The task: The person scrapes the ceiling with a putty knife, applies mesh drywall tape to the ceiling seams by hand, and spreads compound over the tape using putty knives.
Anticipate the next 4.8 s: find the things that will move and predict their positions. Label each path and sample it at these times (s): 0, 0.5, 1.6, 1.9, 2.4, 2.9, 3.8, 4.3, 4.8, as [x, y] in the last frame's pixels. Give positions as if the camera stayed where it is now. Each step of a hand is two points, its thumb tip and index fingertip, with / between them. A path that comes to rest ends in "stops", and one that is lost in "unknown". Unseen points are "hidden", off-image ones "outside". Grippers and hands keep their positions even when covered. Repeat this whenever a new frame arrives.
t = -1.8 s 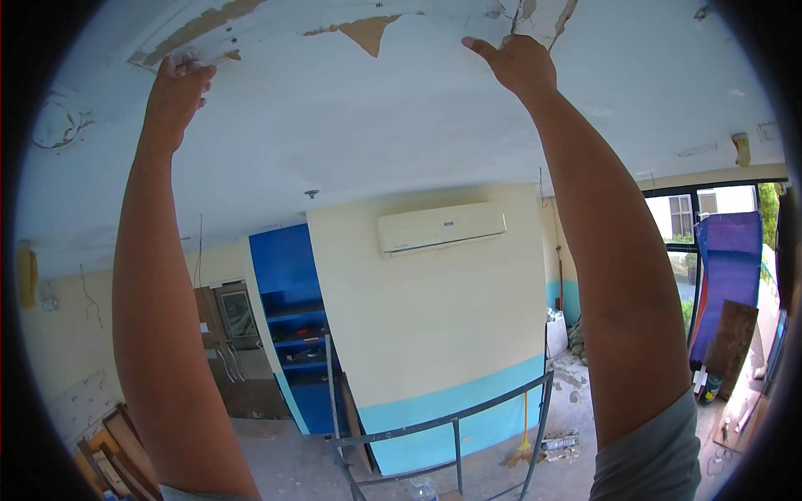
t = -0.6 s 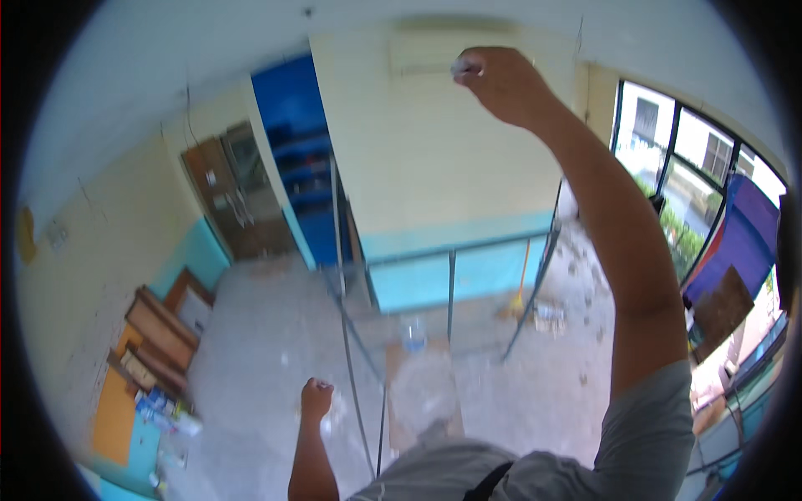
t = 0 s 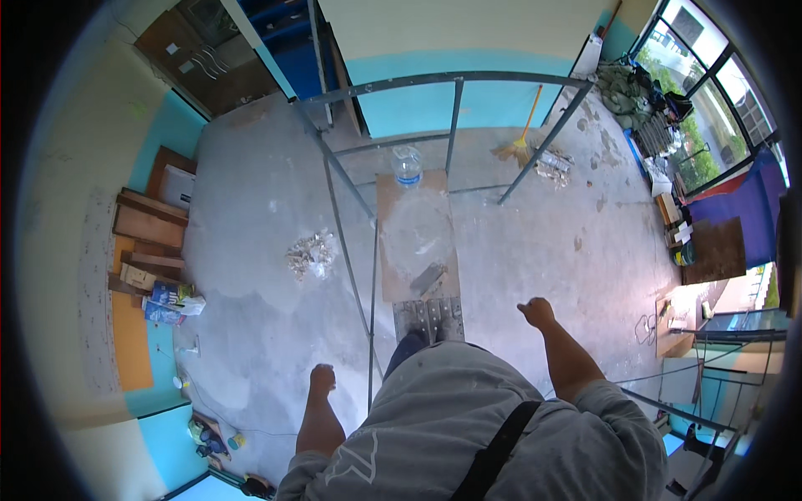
roll of white mesh tape: hidden hidden outside outside outside outside [657, 376] [629, 333] [626, 368]
small squarish metal putty knife: hidden hidden outside outside outside outside [687, 293] hidden hidden
left hand: [336, 377]/[335, 370] [343, 342]/[343, 341] [501, 296]/[500, 293] [543, 377]/[544, 374] [539, 398]/[543, 393] [535, 427]/[541, 420] [665, 294]/[677, 279] unknown
right hand: [520, 305]/[531, 310] [518, 329]/[515, 329] [490, 481]/[483, 481] outside outside outside [636, 372]/[644, 365] [616, 323]/[618, 319] [616, 359]/[614, 357]

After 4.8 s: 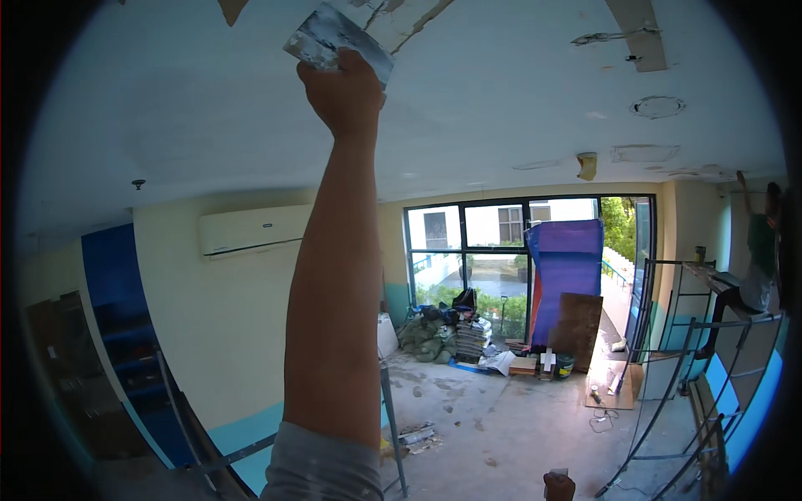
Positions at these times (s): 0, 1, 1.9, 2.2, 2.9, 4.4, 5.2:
small squarish metal putty knife: [338, 45] [365, 46] [351, 42] [364, 54] [348, 46] [296, 9] [297, 9]
left hand: [348, 50]/[315, 57] [375, 52]/[341, 56] [357, 41]/[324, 48] [369, 51]/[332, 58] [358, 48]/[325, 54] [298, 25]/[315, 11] [308, 25]/[313, 17]
right hand: [549, 479]/[548, 480] [582, 482]/[581, 483] [585, 482]/[584, 481] [586, 480]/[585, 481] [585, 483]/[583, 482] [522, 487]/[518, 485] [522, 486]/[519, 486]

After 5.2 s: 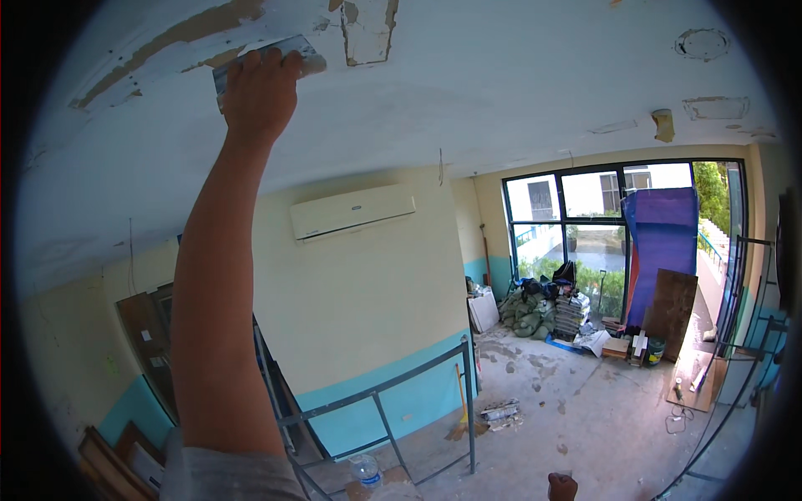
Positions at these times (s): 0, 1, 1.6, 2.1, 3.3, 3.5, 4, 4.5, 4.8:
small squarish metal putty knife: [273, 61] [272, 63] [272, 72] [284, 70] outside [508, 497] [525, 493] [541, 488] [551, 485]
left hand: [285, 70]/[289, 61] [268, 72]/[281, 55] [269, 82]/[279, 65] [268, 86]/[274, 71] [521, 497]/[522, 491] outside/[570, 497] [595, 492]/[597, 484] [578, 482]/[579, 475] [548, 480]/[550, 470]

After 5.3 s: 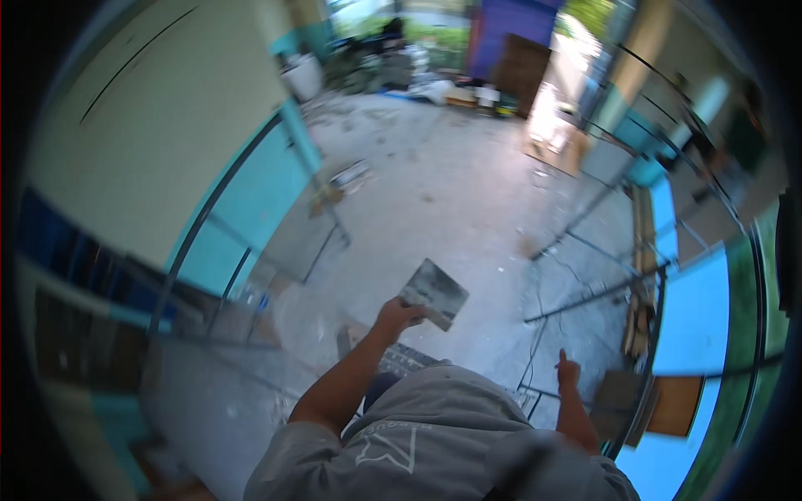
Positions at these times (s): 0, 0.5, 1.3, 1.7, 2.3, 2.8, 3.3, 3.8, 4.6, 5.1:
small squarish metal putty knife: [434, 294] [317, 316] [361, 318] [378, 323] [350, 302] [365, 293] [377, 294] [374, 296] [362, 299] [308, 292]
wide putty knife with wooden grip: hidden [339, 344] [339, 344] [339, 344] [344, 345] [307, 336] [329, 347] [307, 335] [311, 338] [284, 315]
left hand: [422, 306]/[420, 302] [317, 335]/[322, 333] [342, 364]/[339, 366] [366, 353]/[359, 353] [357, 338]/[353, 338] [302, 335]/[300, 334] [333, 356]/[330, 353] [311, 341]/[306, 339] [310, 345]/[306, 341] [290, 328]/[285, 321]
right hand: [559, 356]/[558, 360] [353, 328]/[352, 318] [369, 316]/[372, 315] [385, 309]/[386, 315] [355, 288]/[355, 292] [368, 279]/[369, 284] [378, 279]/[379, 283] [376, 281]/[377, 285] [365, 285]/[364, 290] [314, 283]/[307, 291]

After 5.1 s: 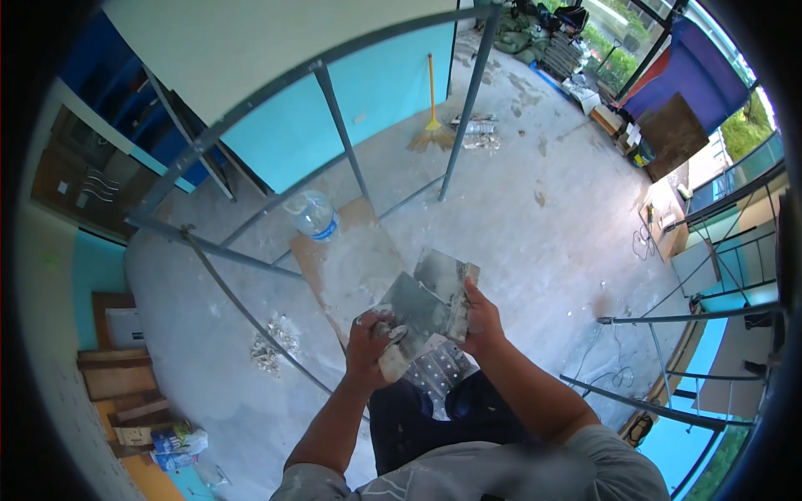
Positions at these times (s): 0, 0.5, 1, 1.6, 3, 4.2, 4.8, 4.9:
small squarish metal putty knife: [446, 286] [565, 327] [597, 389] [624, 328] [641, 306] [686, 200] [718, 228] [715, 228]
wide putty knife with wooden grip: [406, 323] [365, 336] [485, 378] [444, 380] hidden hidden hidden hidden
left hand: [398, 341]/[400, 328] [338, 355]/[340, 333] [476, 379]/[477, 334] [431, 408]/[414, 377] unknown
right hand: [468, 280]/[443, 281] [629, 306]/[576, 288] [648, 349]/[609, 352] [649, 319]/[637, 324] [680, 301]/[645, 268] [703, 225]/[693, 195] [731, 233]/[727, 264] [728, 234]/[724, 263]

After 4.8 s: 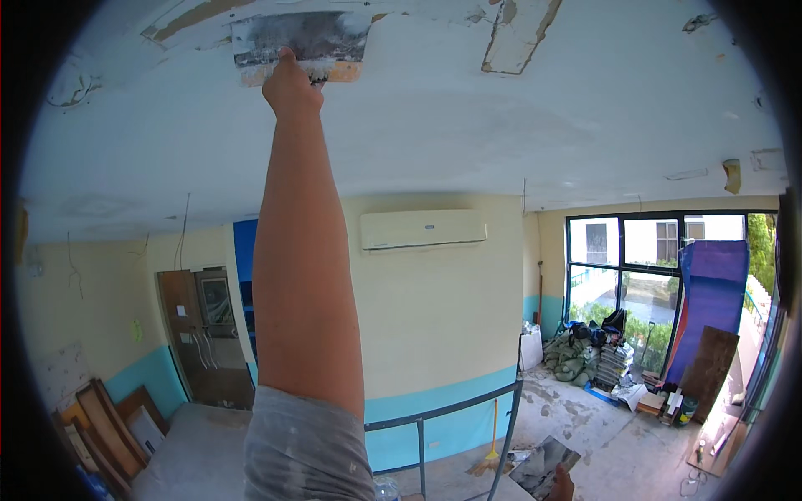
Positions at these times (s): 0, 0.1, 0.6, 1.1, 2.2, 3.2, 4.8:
small squarish metal putty knife: [544, 467] [544, 468] [555, 476] [565, 480] [541, 478] outside [560, 483]
wide putty knife with wooden grip: [301, 46] [303, 64] [338, 32] [360, 37] [240, 61] outside [370, 93]
left hand: [284, 49]/[290, 59] [285, 66]/[291, 75] [323, 36]/[328, 45] [342, 40]/[346, 44] [235, 65]/[203, 90] outside/[428, 498] [358, 96]/[346, 95]
right hand: [562, 466]/[560, 478] [563, 467]/[561, 479] [571, 478]/[567, 486] [582, 479]/[579, 491] [560, 476]/[557, 487] outside [573, 488]/[571, 482]

